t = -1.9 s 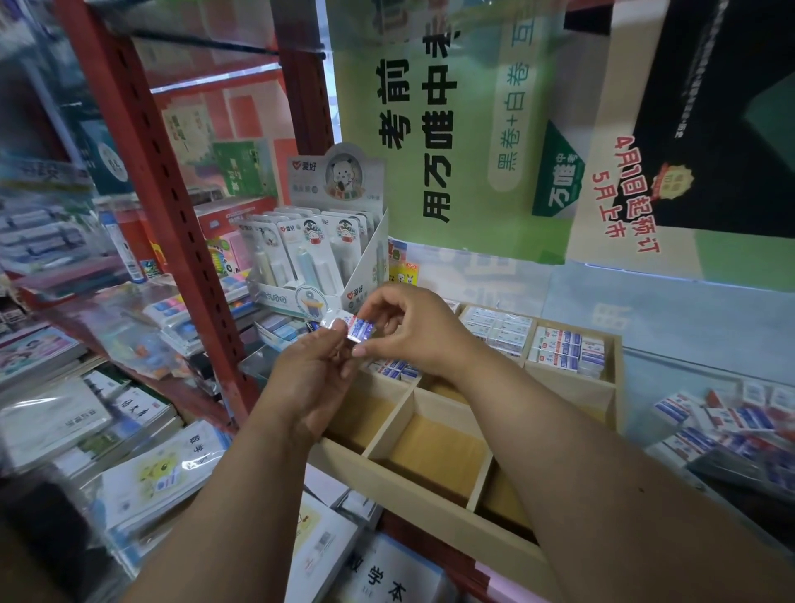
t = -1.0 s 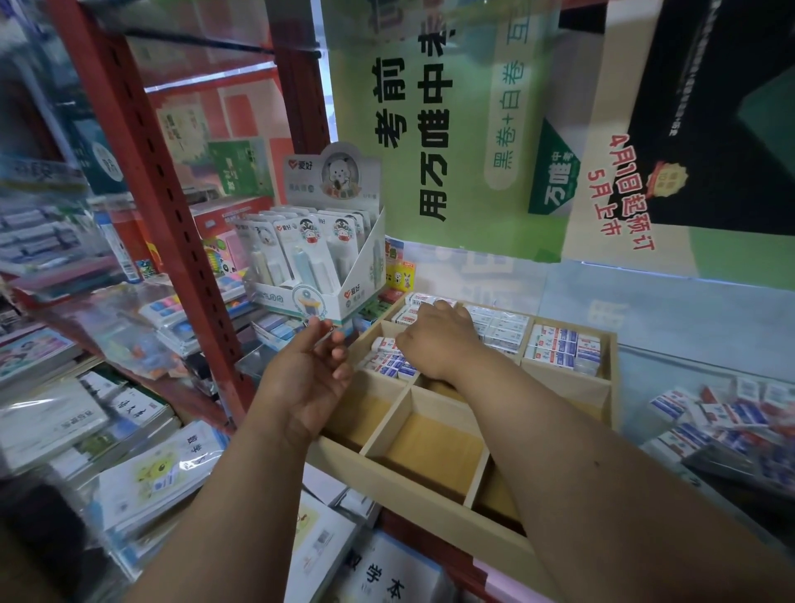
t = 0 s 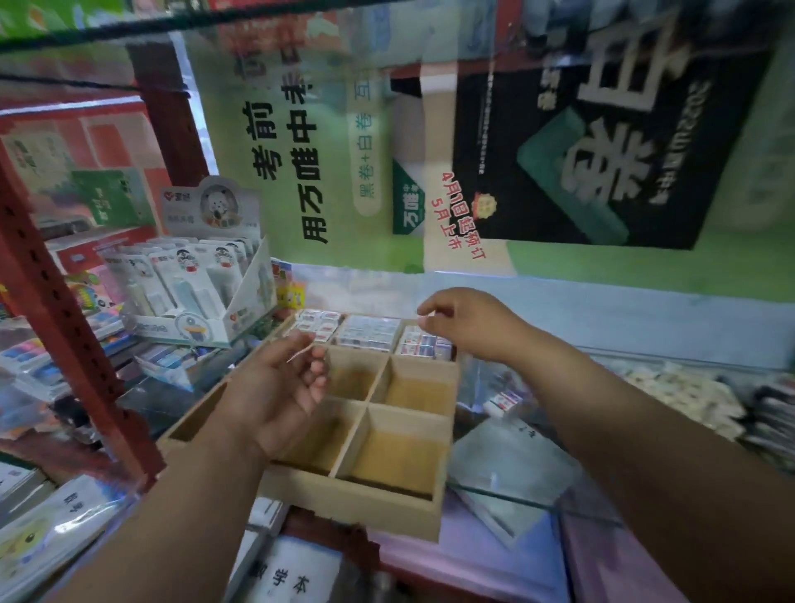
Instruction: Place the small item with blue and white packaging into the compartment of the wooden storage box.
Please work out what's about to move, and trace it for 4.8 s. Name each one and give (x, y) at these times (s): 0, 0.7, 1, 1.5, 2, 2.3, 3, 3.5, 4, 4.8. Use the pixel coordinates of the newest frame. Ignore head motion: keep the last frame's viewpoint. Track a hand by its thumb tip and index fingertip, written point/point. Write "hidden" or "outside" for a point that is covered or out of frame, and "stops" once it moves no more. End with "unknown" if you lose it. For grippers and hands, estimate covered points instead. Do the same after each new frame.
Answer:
bunch of blue and white erasers: hidden hidden (471, 401) (459, 406) (460, 406) (465, 407) (468, 409) (505, 405) (489, 399) (483, 406)
blue and white eraser: hidden hidden hidden (504, 391) (489, 379) (503, 359) (466, 406) hidden hidden hidden
blue and white eraser: hidden hidden hidden hidden hidden hidden hidden (510, 368) (489, 368) (478, 376)
left hand: (322, 330)/(316, 338) (455, 346)/(497, 369) (443, 356)/(483, 370) (430, 367)/(467, 375) (433, 365)/(467, 375) (433, 364)/(470, 378) (468, 366)/(481, 371) (504, 353)/(522, 362) (491, 362)/(505, 365) (486, 373)/(508, 374)
right hand: (418, 319)/(418, 315) (496, 359)/(486, 346) (526, 398)/(502, 353) (508, 409)/(491, 392) (491, 394)/(489, 373) (501, 377)/(498, 357) (514, 395)/(545, 382) (484, 339)/(506, 355) (588, 417)/(587, 387) (576, 430)/(560, 406)

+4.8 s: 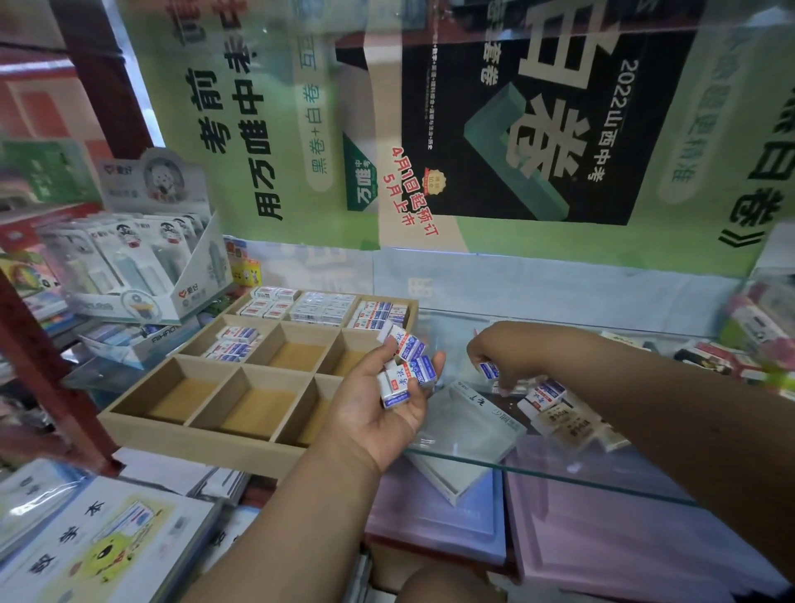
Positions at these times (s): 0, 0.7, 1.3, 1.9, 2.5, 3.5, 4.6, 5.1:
bunch of blue and white erasers: (405, 368) (404, 361) (388, 352) (394, 353) (184, 342) (158, 347) (128, 344) (127, 344)
blue and white eraser: hidden hidden (540, 395) (503, 360) (275, 316) hidden hidden hidden
left hand: (407, 337)/(430, 339) (370, 312)/(416, 314) (352, 304)/(400, 308) (380, 318)/(416, 309) (155, 314)/(204, 299) (143, 311)/(182, 302) (95, 317)/(136, 302) (93, 317)/(137, 303)
right hand: (502, 392)/(489, 370) (380, 357)/(378, 331) (471, 319)/(472, 305) (516, 367)/(496, 354) (290, 321)/(291, 315) (161, 333)/(158, 309) (214, 306)/(223, 326) (198, 304)/(206, 354)

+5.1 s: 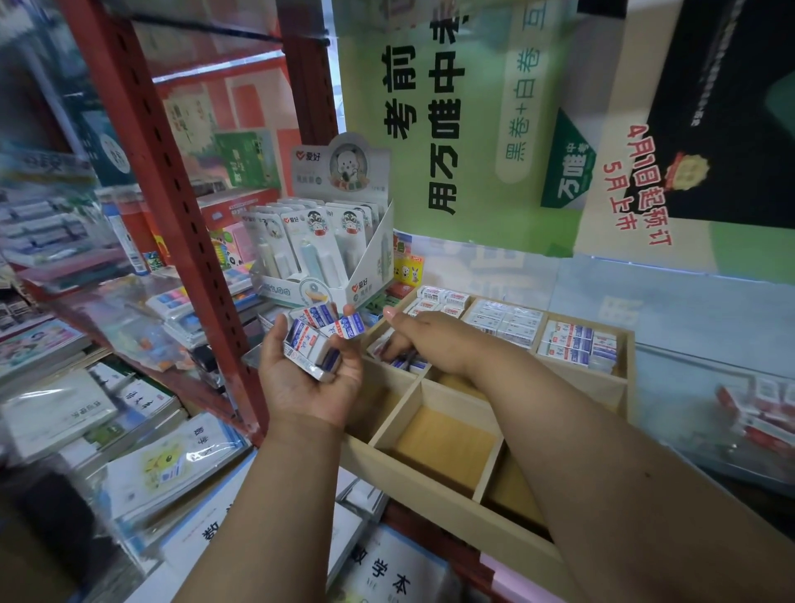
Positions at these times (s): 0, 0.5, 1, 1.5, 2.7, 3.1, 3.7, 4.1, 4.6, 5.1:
bunch of blue and white erasers: (317, 341) (316, 341) (330, 341) (329, 339) (340, 341) (347, 351) (335, 350) (341, 349) (354, 348) (336, 350)
blue and white eraser: hidden hidden (362, 331) (414, 298) hidden hidden hidden hidden hidden hidden
blue and white eraser: hidden hidden hidden hidden (348, 316) (359, 314) (404, 328) (398, 332) hidden hidden
left hand: (291, 308)/(329, 298) (293, 309)/(330, 298) (320, 307)/(348, 300) (319, 308)/(348, 299) (336, 309)/(368, 304) (349, 316)/(373, 307) (334, 328)/(366, 310) (341, 316)/(363, 312) (352, 306)/(378, 310) (326, 328)/(350, 326)
right hand: (384, 305)/(380, 360) (387, 298)/(389, 363) (363, 339)/(368, 320) (433, 295)/(435, 288) (391, 307)/(392, 313) (372, 322)/(365, 296) (417, 330)/(419, 320) (425, 326)/(429, 341) (370, 333)/(340, 309) (424, 296)/(419, 285)

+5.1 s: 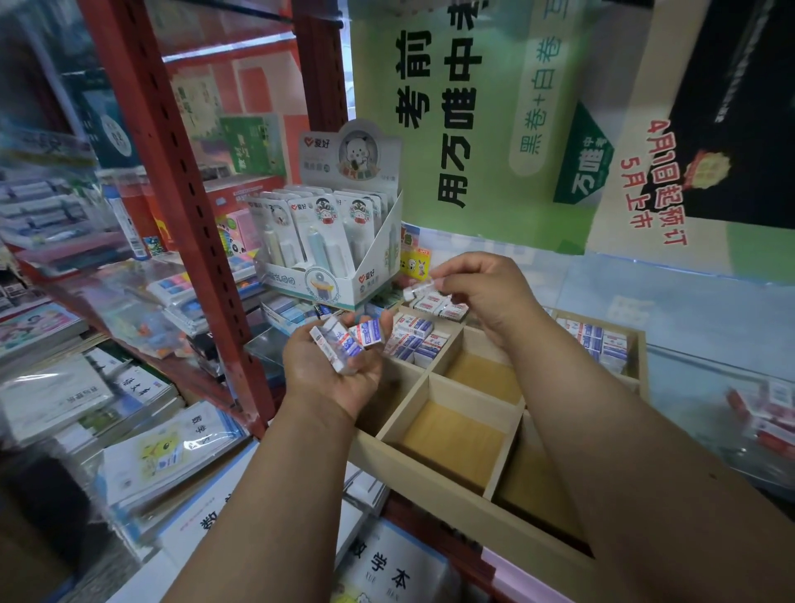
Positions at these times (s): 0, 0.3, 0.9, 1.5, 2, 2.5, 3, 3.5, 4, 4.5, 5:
bunch of blue and white erasers: (343, 341) (335, 341) (359, 337) (333, 341) (328, 340) (338, 340) (333, 347) (350, 349) (353, 352) (366, 356) hidden
blue and white eraser: (420, 290) (401, 332) hidden hidden hidden hidden hidden hidden hidden hidden hidden
blue and white eraser: hidden hidden hidden (417, 310) (395, 330) hidden hidden hidden hidden hidden hidden
blue and white eraser: hidden hidden hidden (344, 330) (340, 329) (351, 330) (385, 298) (435, 319) (429, 346) (424, 350) hidden
blue and white eraser: hidden hidden hidden (317, 356) (312, 355) (322, 354) (333, 347) (350, 349) (353, 352) (366, 356) (365, 345)
left hand: (332, 318)/(359, 316) (321, 324)/(345, 320) (353, 297)/(382, 300) (326, 326)/(336, 319) (315, 325)/(331, 314) (322, 322)/(343, 312) (336, 316)/(372, 303) (333, 307)/(363, 309) (343, 311)/(362, 311) (365, 341)/(368, 308) (352, 317)/(375, 302)
right hand: (434, 288)/(430, 276) (422, 328)/(411, 321) (391, 300)/(379, 291) (406, 287)/(419, 282) (395, 290)/(396, 343) (396, 286)/(384, 325) (400, 294)/(396, 282) (452, 325)/(446, 321) (422, 342)/(436, 336) (416, 347)/(436, 329) (379, 364)/(380, 346)

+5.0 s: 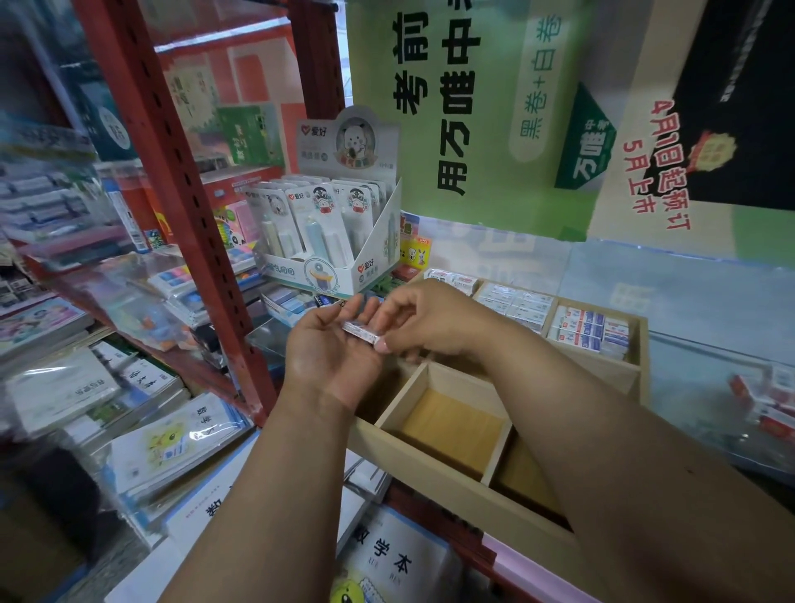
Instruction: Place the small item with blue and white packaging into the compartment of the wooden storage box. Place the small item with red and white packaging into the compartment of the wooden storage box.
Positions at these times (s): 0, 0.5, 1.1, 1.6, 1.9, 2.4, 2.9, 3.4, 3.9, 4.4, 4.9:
blue and white eraser: (363, 333) (414, 309) (412, 308) (407, 297) (383, 315) (400, 290) (404, 306) hidden hidden hidden hidden
left hand: (349, 305)/(372, 290) (352, 312)/(361, 304) (352, 311)/(359, 303) (356, 310)/(368, 300) (380, 299)/(395, 300) (349, 292)/(383, 305) (344, 304)/(369, 305) (356, 290)/(372, 294) (476, 308)/(490, 322) (744, 426)/(780, 443) outside
right hand: (377, 351)/(377, 334) (422, 312)/(420, 308) (423, 316)/(426, 314) (420, 288)/(400, 284) (385, 286)/(373, 290) (411, 288)/(413, 284) (429, 309)/(429, 331) (399, 256)/(389, 237) (538, 330)/(524, 304) outside outside

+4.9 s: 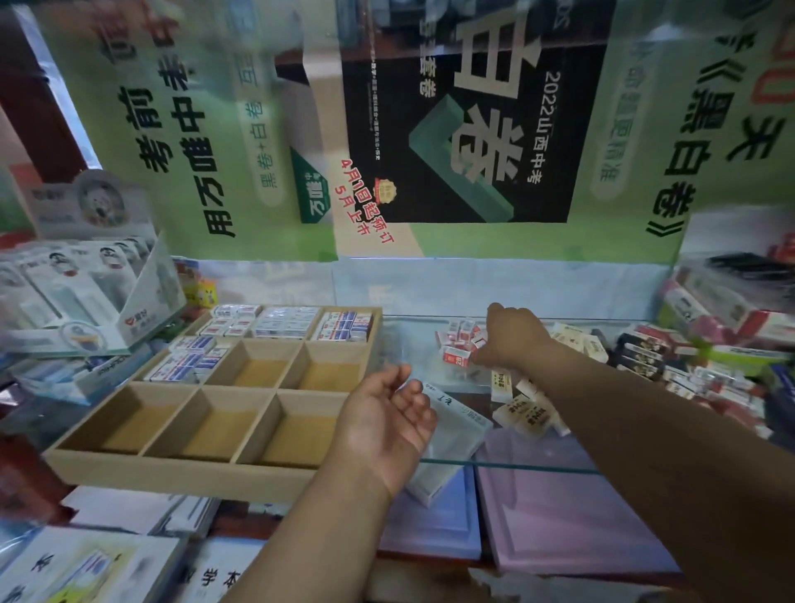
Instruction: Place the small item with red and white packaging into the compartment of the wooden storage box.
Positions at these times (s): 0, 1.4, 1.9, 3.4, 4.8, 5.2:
bunch of red and white erasers: (475, 338) (305, 376) (205, 387) (172, 371) (181, 377) (179, 388)
red and white eraser: hidden (322, 337) (259, 344) hidden (234, 363) (234, 363)
red and white eraser: hidden hidden (204, 359) (173, 343) (278, 361) hidden
left hand: (406, 369)/(413, 371) (311, 319)/(327, 337) (198, 350)/(216, 349) (164, 338)/(168, 332) (170, 341)/(176, 336) (152, 330)/(177, 328)
right hand: (471, 353)/(492, 323) (315, 341)/(295, 327) (245, 352)/(236, 336) (184, 362)/(179, 327) (274, 357)/(283, 352) (192, 350)/(181, 331)

